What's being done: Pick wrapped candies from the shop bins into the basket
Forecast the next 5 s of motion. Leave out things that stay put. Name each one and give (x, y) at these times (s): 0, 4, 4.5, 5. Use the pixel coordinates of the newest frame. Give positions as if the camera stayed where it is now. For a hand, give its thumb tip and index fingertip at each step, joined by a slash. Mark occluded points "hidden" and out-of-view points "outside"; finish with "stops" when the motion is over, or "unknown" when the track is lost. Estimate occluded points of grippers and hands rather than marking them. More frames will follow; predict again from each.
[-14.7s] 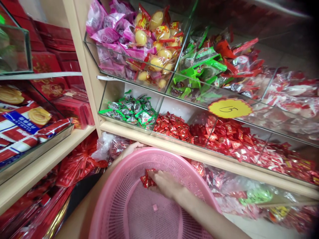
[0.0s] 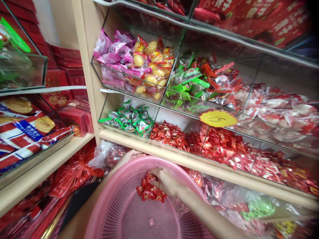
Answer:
right hand: (152, 183)/(147, 179) (165, 135)/(164, 131) (167, 176)/(163, 168) (169, 194)/(164, 194)

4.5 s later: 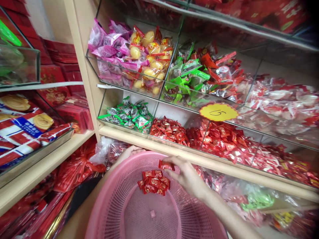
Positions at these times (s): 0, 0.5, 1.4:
left hand: (126, 133)/(133, 136) (129, 138)/(136, 141) (135, 143)/(141, 147)
right hand: (167, 170)/(163, 163) (169, 187)/(164, 188) unknown

